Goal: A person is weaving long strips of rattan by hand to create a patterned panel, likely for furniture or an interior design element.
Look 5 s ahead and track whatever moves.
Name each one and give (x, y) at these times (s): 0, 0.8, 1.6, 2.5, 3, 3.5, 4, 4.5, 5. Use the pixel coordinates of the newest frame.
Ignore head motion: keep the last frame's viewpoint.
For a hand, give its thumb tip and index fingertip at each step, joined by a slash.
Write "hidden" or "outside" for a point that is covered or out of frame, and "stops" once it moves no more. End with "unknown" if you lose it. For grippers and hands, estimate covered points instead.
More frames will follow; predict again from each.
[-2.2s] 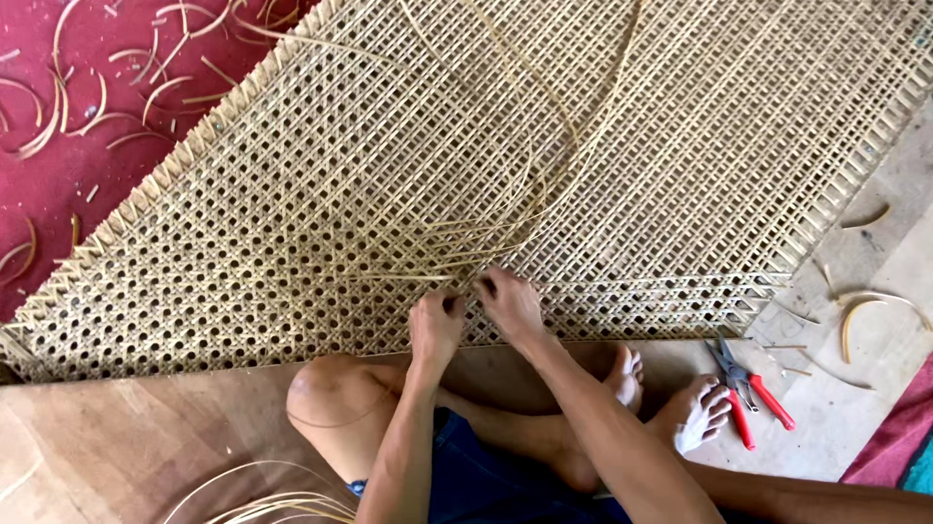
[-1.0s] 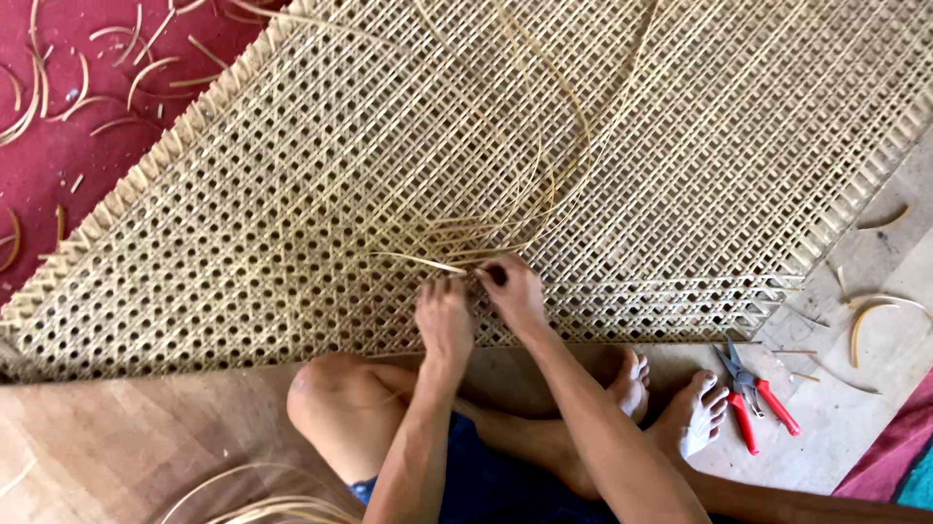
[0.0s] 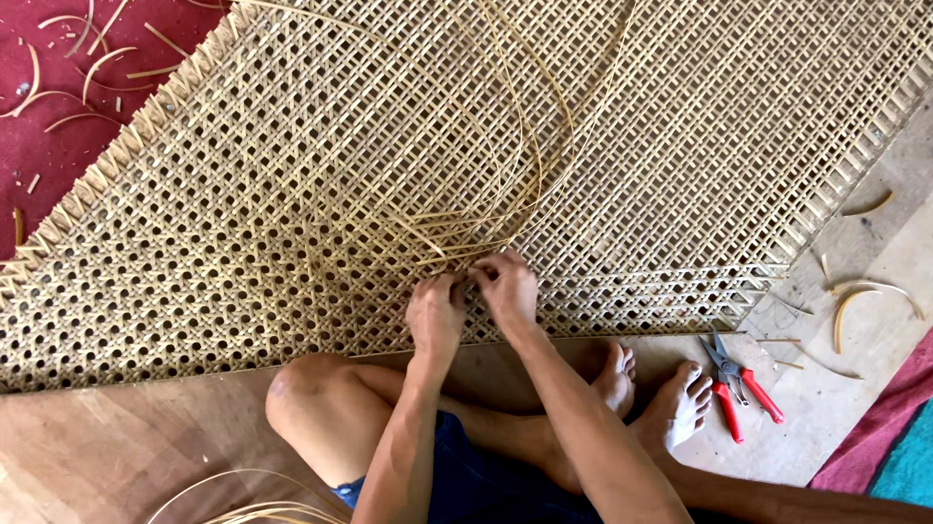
long rattan weaving strip: (459, 269) (522, 257) (484, 276) (562, 256) (560, 270) (476, 279) (620, 273) (686, 311) (664, 295)
left hand: (458, 292)/(459, 287) (521, 265)/(520, 249) (483, 287)/(485, 280) (386, 284)/(388, 275) (435, 255)/(434, 246) (428, 272)/(442, 262) (474, 290)/(479, 269) (498, 343)/(506, 334) (473, 289)/(460, 273)
right hand: (466, 271)/(474, 267) (562, 246)/(563, 246) (493, 271)/(496, 265) (665, 255)/(657, 249) (625, 250)/(610, 253) (518, 275)/(518, 265) (740, 253)/(717, 259) (886, 290)/(879, 284) (870, 283)/(863, 280)

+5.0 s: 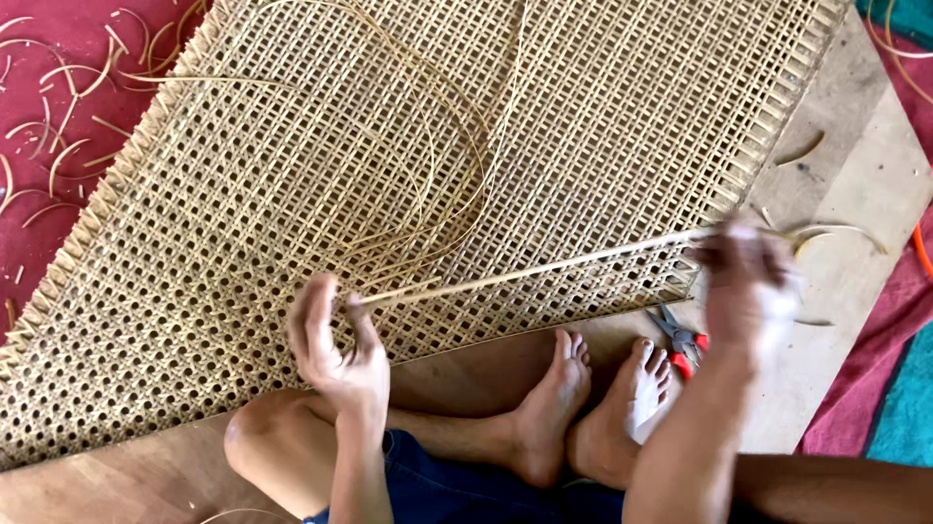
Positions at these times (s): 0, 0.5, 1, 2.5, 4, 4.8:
long rattan weaving strip: (532, 271) (453, 286) (440, 279) (449, 271) (507, 259) (494, 267)
left hand: (356, 296)/(327, 282) (460, 302)/(450, 276) (446, 298)/(449, 305) (468, 299)/(471, 291) (504, 274)/(504, 266) (496, 281)/(499, 274)
right hand: (733, 224)/(731, 222) (458, 285)/(458, 277) (461, 276)/(465, 272) (482, 271)/(484, 270) (526, 248)/(525, 245) (500, 268)/(504, 260)

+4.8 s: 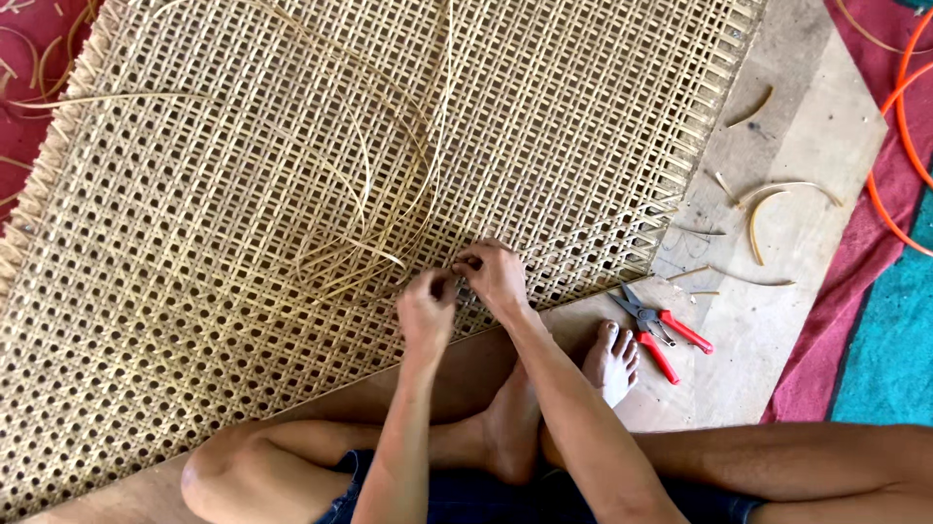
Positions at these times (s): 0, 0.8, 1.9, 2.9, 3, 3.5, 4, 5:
long rattan weaving strip: (449, 269) (407, 272) (444, 286) (661, 266) (659, 277) outside outside (479, 275)
left hand: (451, 284)/(454, 277) (358, 319)/(357, 315) (385, 298)/(392, 279) (517, 292)/(505, 292) (503, 312)/(477, 320) outside/(147, 522) unknown
right hand: (456, 268)/(459, 259) (510, 237)/(493, 236) (504, 238)/(501, 247) (886, 232)/(888, 239) (862, 250)/(875, 265) (624, 364)/(600, 316) (505, 313)/(496, 290) (483, 270)/(489, 267)

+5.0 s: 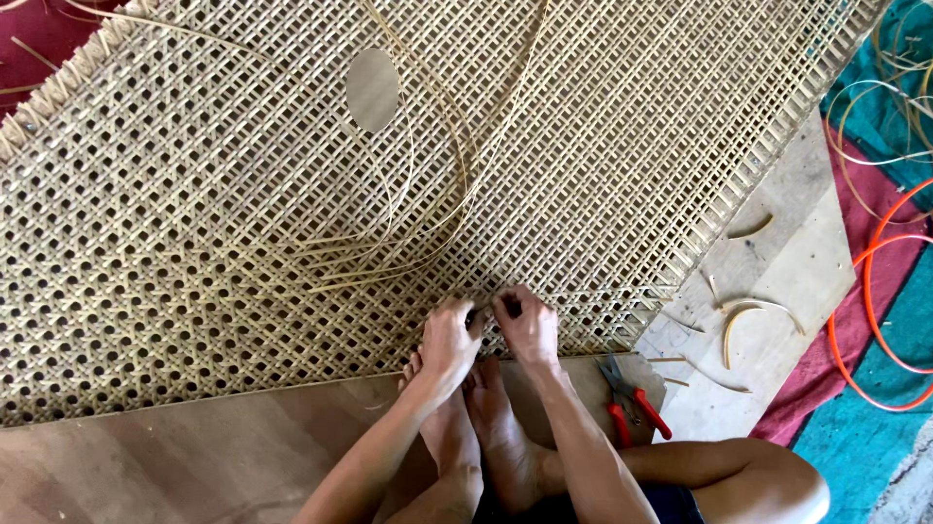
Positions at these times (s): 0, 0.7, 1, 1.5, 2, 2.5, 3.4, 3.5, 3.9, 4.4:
long rattan weaving strip: (485, 306) (468, 297) (474, 289) (476, 289) (503, 296) (516, 291) (480, 286) (480, 285) (482, 285) (493, 286)
left hand: (483, 317)/(479, 325) (465, 317)/(466, 321) (467, 313)/(468, 317) (478, 309)/(481, 311) (492, 325)/(482, 322) (476, 353)/(460, 337) (497, 316)/(496, 309) (499, 315)/(497, 309) (503, 306)/(503, 305) (462, 337)/(465, 321)
right hand: (490, 302)/(495, 300) (487, 292)/(491, 288) (489, 295)/(493, 288) (500, 287)/(508, 283) (523, 283)/(530, 283) (534, 274)/(537, 277) (508, 295)/(513, 292) (508, 296)/(513, 292) (512, 289)/(521, 278) (537, 274)/(541, 275)

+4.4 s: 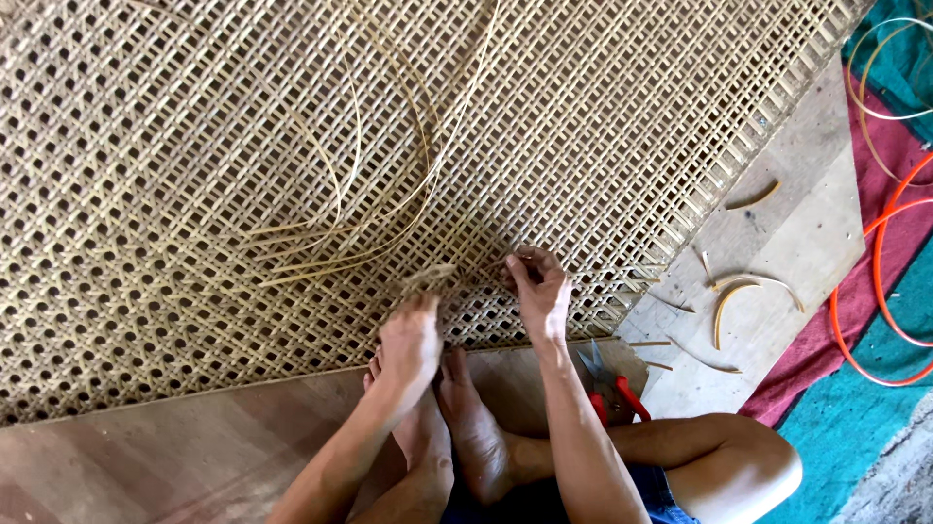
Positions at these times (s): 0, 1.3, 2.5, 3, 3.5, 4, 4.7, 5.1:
red-handled cutting pliers: (606, 386) (556, 374) (544, 373) stops
long rattan weaving strip: (459, 271) (508, 265) (479, 264) (605, 280) (518, 326) (506, 281) (492, 273) (530, 267)
left hand: (427, 326)/(429, 309) (426, 281)/(441, 270) (431, 280)/(442, 261) (494, 284)/(508, 258) (490, 315)/(472, 328) (498, 289)/(499, 297) (488, 292)/(489, 283) (499, 287)/(504, 274)
right hand: (506, 258)/(513, 258) (541, 384)/(539, 351) (520, 250)/(516, 252) (747, 287)/(738, 291) (587, 298)/(577, 292) (520, 266)/(520, 268) (503, 270)/(509, 262) (542, 260)/(550, 260)

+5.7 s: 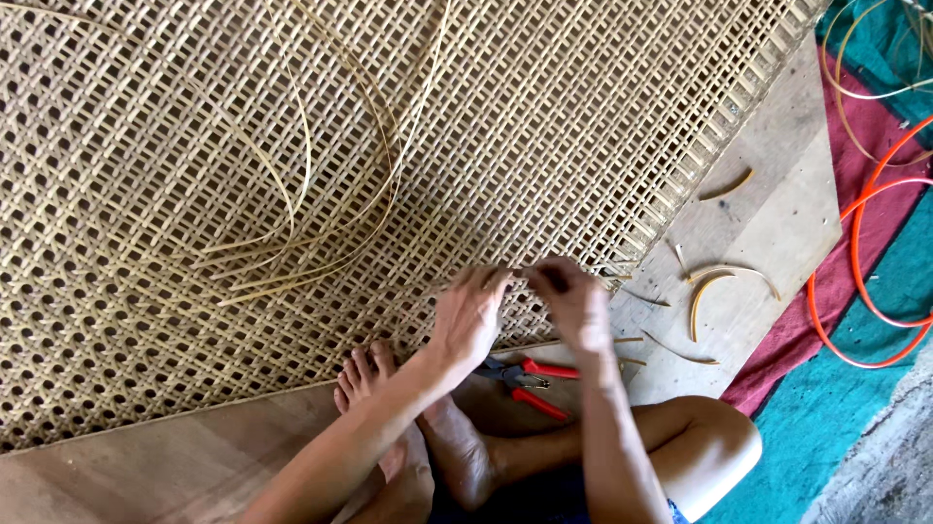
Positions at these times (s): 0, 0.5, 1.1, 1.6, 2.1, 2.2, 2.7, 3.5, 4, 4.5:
long rattan weaving strip: (516, 272) (489, 273) (501, 284) (517, 266) (705, 297) (710, 307) (546, 337) (510, 274) (516, 268) (525, 260)
left hand: (492, 291)/(506, 271) (481, 310)/(485, 305) (471, 305)/(468, 296) (462, 295)/(461, 293) (527, 299)/(537, 271) (543, 312)/(554, 278) (531, 315)/(508, 349) (502, 298)/(502, 292) (518, 290)/(513, 279) (515, 283)/(524, 270)
right hand: (525, 275)/(527, 268) (498, 272)/(502, 268) (534, 257)/(538, 258) (578, 241)/(592, 249) (929, 327)/(910, 336) outside/(916, 347) (551, 286)/(559, 282) (524, 272)/(526, 263) (522, 271)/(526, 264) (545, 262)/(552, 260)

